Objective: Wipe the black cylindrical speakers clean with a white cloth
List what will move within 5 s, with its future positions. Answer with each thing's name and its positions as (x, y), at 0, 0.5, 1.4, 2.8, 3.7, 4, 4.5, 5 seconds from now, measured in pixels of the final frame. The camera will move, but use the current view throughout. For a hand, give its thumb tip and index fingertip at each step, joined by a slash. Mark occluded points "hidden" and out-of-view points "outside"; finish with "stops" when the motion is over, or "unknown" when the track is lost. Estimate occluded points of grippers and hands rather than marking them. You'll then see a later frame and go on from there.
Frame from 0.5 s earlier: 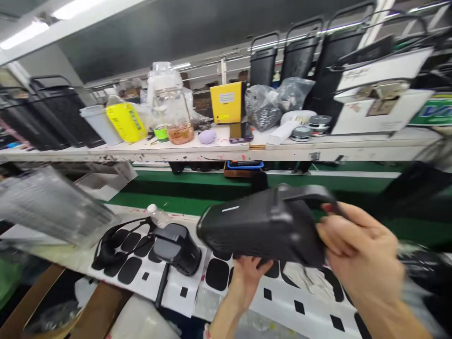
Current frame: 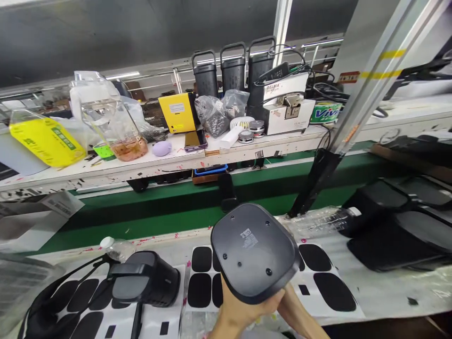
black cylindrical speaker: (254, 254) (240, 256) (221, 258) (225, 256) (232, 261) (238, 265) (240, 268) (240, 268)
black adhesive pad with square cutout: (264, 260) (264, 260) (264, 260) (267, 264) (270, 252) (247, 242) (243, 255) (242, 260)

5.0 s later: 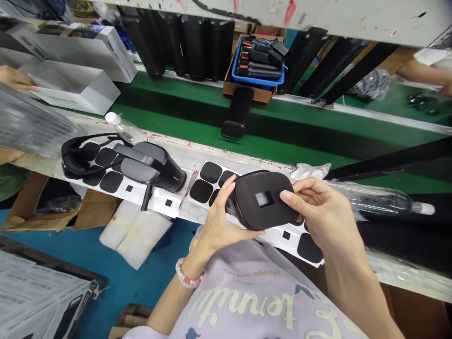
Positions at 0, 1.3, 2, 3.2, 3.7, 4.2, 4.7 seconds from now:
black cylindrical speaker: (254, 202) (253, 200) (252, 201) (254, 202) (259, 202) (248, 187) (294, 188)
black adhesive pad with square cutout: (265, 199) (263, 197) (263, 197) (261, 199) (261, 199) (247, 178) hidden
left hand: (263, 233)/(234, 181) (263, 232)/(233, 181) (264, 231)/(234, 180) (263, 233)/(235, 180) (261, 230)/(243, 185) (253, 209)/(228, 171) (203, 168)/(212, 140)
right hand: (282, 193)/(293, 193) (280, 191)/(291, 192) (278, 191)/(290, 191) (273, 190)/(284, 192) (287, 189)/(311, 170) (297, 191)/(286, 183) (384, 200)/(349, 216)

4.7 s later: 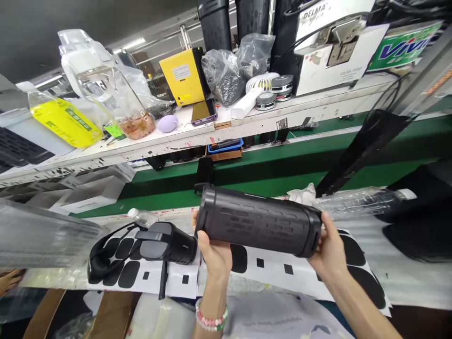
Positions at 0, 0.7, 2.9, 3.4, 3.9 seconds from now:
black cylindrical speaker: (260, 222) (255, 240) hidden (261, 249) (285, 220)
white cloth: (302, 196) (302, 196) (243, 252) (306, 265) (363, 228)
left hand: (194, 230)/(198, 208) (217, 234)/(220, 233) unknown
right hand: (321, 209)/(318, 231) (294, 214)/(292, 228) (237, 242)/(236, 230) (299, 231)/(287, 231) (370, 185)/(336, 168)

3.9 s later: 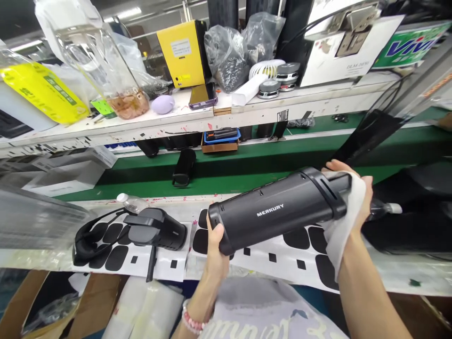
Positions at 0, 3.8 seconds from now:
white cloth: (345, 221) (292, 230)
right hand: (358, 181)/(329, 163) (290, 226)/(294, 220)

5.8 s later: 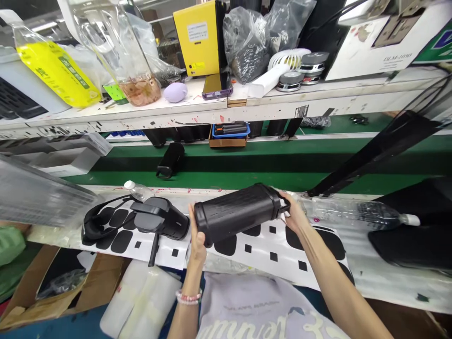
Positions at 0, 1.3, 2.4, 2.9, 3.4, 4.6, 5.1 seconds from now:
black cylindrical speaker: (239, 213) (274, 222) (281, 224) (268, 225) (263, 223) (218, 165) (218, 165)
white cloth: (291, 202) (326, 209) (384, 232) (320, 213) (319, 218) (230, 229) (238, 231)
left hand: (198, 230)/(195, 207) (212, 206)/(217, 193) (205, 213)/(218, 208) (218, 220)/(227, 220) (207, 220)/(219, 218) (233, 233)/(226, 218) (233, 221)/(234, 219)
right hand: (277, 191)/(276, 196) (320, 214)/(318, 214) (379, 210)/(367, 224) (332, 186)/(316, 204) (324, 193)/(308, 209) (236, 201)/(227, 195) (254, 217)/(244, 214)

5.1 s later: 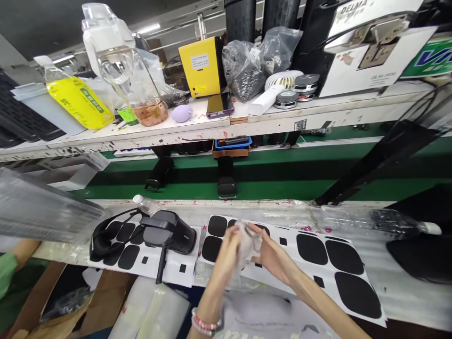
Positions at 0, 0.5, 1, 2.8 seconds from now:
black cylindrical speaker: (169, 233) (169, 233) (202, 233) hidden
white cloth: (246, 244) (262, 246) (262, 249) (268, 249)
left hand: (241, 234)/(241, 231) (184, 234)/(145, 239) (185, 231)/(189, 224) unknown
right hand: (262, 229)/(251, 226) (265, 242)/(266, 239) (270, 244)/(274, 243) (285, 247)/(265, 237)

